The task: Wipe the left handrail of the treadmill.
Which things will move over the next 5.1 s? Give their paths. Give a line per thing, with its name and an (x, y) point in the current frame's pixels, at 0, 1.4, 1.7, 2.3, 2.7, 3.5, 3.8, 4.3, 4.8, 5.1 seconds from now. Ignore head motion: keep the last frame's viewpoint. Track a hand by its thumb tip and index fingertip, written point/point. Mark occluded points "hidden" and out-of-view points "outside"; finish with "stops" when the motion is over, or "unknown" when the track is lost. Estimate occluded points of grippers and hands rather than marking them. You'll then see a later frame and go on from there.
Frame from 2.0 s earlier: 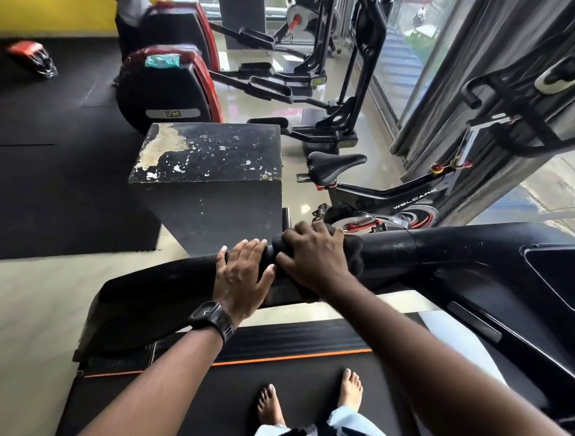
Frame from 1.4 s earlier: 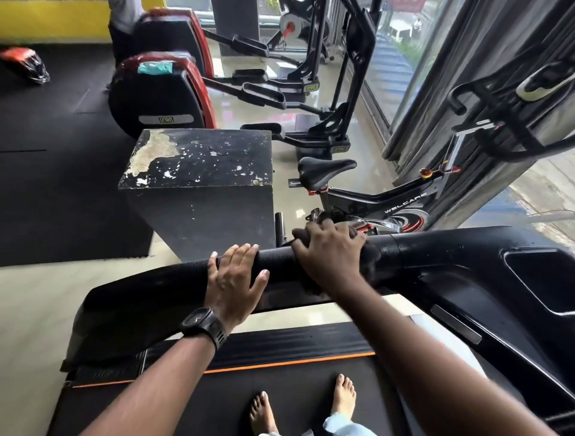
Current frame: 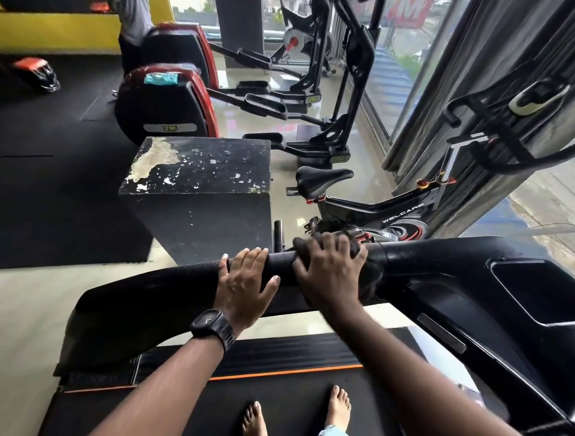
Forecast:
dark grey cleaning cloth: (341, 263) (340, 268) (362, 259) (349, 265) (354, 264) (385, 248) (374, 255) (385, 256) (395, 261) (392, 251)
left hand: (276, 275)/(264, 253) (289, 274)/(278, 253) (293, 274)/(280, 254) (299, 274)/(287, 253) (304, 273)/(292, 252) (308, 271)/(299, 251) (311, 270)/(302, 249) (316, 270)/(307, 250) (320, 270)/(308, 249) (325, 271)/(313, 247)
right hand: (296, 261)/(308, 249) (295, 275)/(304, 257) (320, 250)/(331, 242) (305, 271)/(313, 255) (314, 271)/(324, 256) (357, 241)/(349, 227) (331, 257)/(340, 232) (346, 242)/(350, 235) (355, 250)/(362, 239) (349, 239)/(356, 233)

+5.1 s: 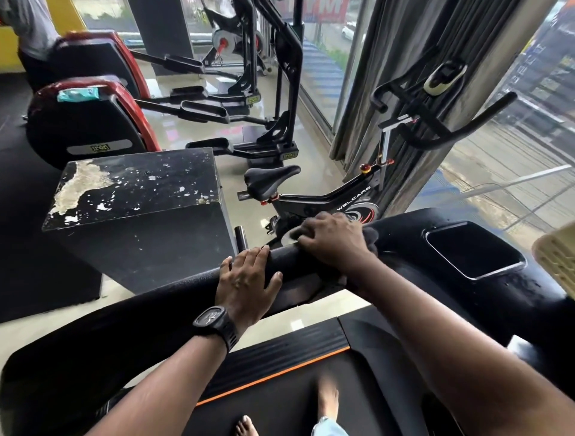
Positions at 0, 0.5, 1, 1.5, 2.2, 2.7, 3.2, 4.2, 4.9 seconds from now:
dark grey cleaning cloth: (340, 239) (352, 242) (352, 245) (348, 246) (366, 235) (370, 242) (365, 245) (363, 242) (389, 245)
left hand: (278, 272)/(265, 250) (288, 268)/(274, 248) (291, 265)/(277, 246) (300, 264)/(286, 242) (307, 263)/(292, 242) (315, 260)/(299, 237) (317, 260)/(302, 237) (331, 255)/(318, 233) (336, 251)/(324, 229)
right hand: (298, 236)/(304, 228) (312, 229)/(320, 227) (312, 241)/(320, 233) (310, 249)/(315, 239) (326, 224)/(336, 221) (333, 228)/(343, 226) (325, 239)/(335, 233) (322, 233)/(327, 227) (350, 235)/(360, 228)

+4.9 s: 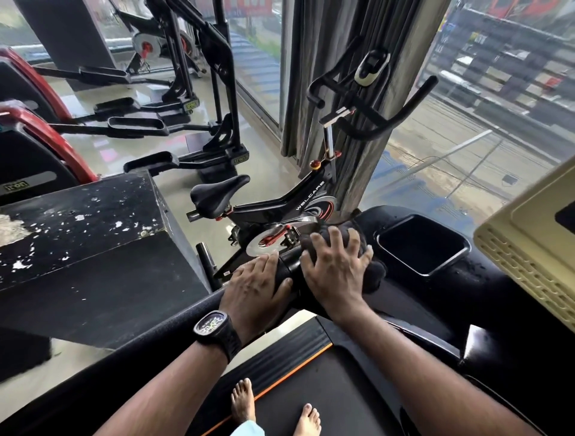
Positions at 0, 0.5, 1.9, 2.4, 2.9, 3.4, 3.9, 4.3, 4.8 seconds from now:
dark grey cleaning cloth: (343, 257) (338, 251) (357, 238) (376, 237) (378, 234) (374, 231) (377, 228) (367, 232) (368, 245)
left hand: (290, 278)/(275, 252) (300, 273)/(289, 245) (318, 260)/(307, 236) (322, 257)/(312, 231) (325, 256)/(315, 227) (328, 256)/(317, 227) (328, 256)/(318, 225) (327, 258)/(317, 227) (320, 268)/(314, 230)
right hand: (302, 254)/(312, 244) (297, 252)/(305, 242) (322, 228)/(331, 215) (337, 220)/(353, 212) (342, 225)/(359, 214) (337, 225)/(346, 213) (342, 217)/(352, 211) (330, 221)/(344, 215) (335, 247)/(345, 230)

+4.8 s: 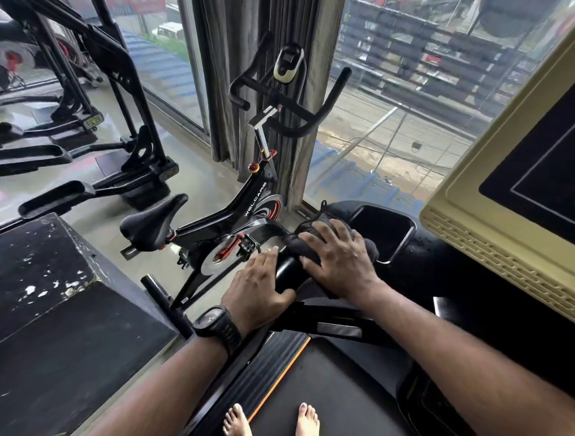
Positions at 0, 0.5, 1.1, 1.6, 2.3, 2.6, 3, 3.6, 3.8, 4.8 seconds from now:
dark grey cleaning cloth: (331, 248) (333, 241) (342, 223) (340, 236) (339, 256) (339, 241) (343, 224) (330, 253) (342, 256) (394, 277)
left hand: (291, 286)/(274, 246) (294, 285)/(278, 244) (302, 274)/(283, 239) (298, 275)/(281, 240) (295, 283)/(281, 241) (299, 278)/(283, 237) (300, 275)/(284, 236) (301, 280)/(281, 241) (299, 281)/(281, 238) (306, 281)/(298, 234)
right hand: (301, 259)/(305, 237) (298, 245)/(306, 226) (317, 209)/(325, 203) (309, 240)/(318, 221) (321, 282)/(307, 248) (308, 246)/(312, 224) (317, 214)/(327, 209) (307, 281)/(298, 244) (330, 288)/(303, 259) (378, 289)/(349, 278)

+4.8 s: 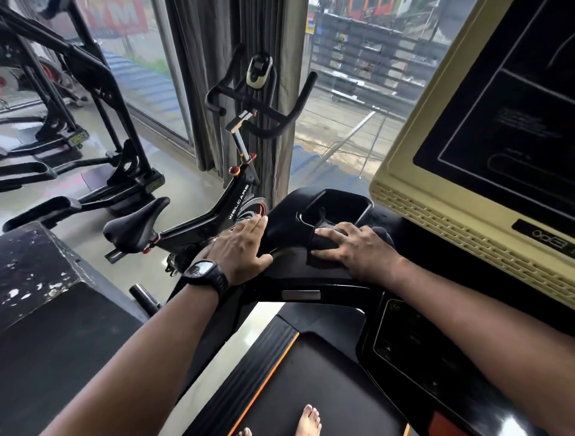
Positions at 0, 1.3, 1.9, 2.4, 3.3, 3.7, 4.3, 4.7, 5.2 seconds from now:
dark grey cleaning cloth: (350, 246) (367, 241) (371, 236) (369, 236) (347, 238) (336, 237) (319, 224) (311, 215) (327, 231)
left hand: (269, 253)/(263, 214) (287, 244)/(277, 206) stops
right hand: (337, 258)/(312, 251) (338, 230)/(353, 212) (348, 221)/(369, 211) (342, 225)/(360, 213) (324, 261)/(322, 222) (330, 266)/(301, 247) (305, 211)/(322, 196) (296, 203)/(321, 205) (323, 233)/(315, 229)

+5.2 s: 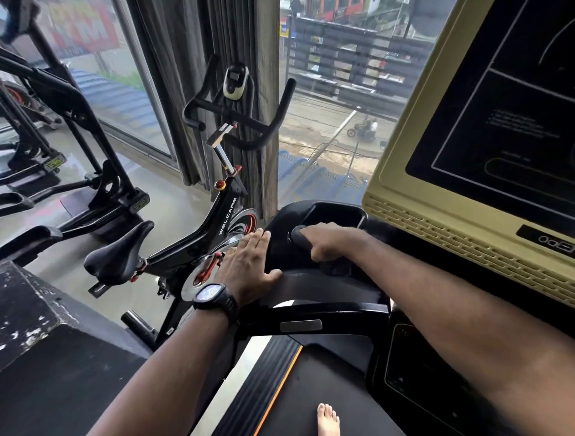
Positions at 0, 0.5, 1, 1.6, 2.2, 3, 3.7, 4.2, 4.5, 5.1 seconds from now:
dark grey cleaning cloth: (322, 250) (331, 215) (347, 204) (321, 217) (301, 219) (332, 216) (355, 207) (301, 233) (302, 235) (337, 221)
right hand: (318, 253)/(309, 248) (320, 231)/(307, 234) (341, 233)/(339, 234) (327, 217)/(335, 206) (299, 213)/(312, 213) (318, 230)/(315, 233) (340, 236)/(339, 232) (296, 231)/(310, 223) (304, 236)/(303, 235) (329, 240)/(321, 242)

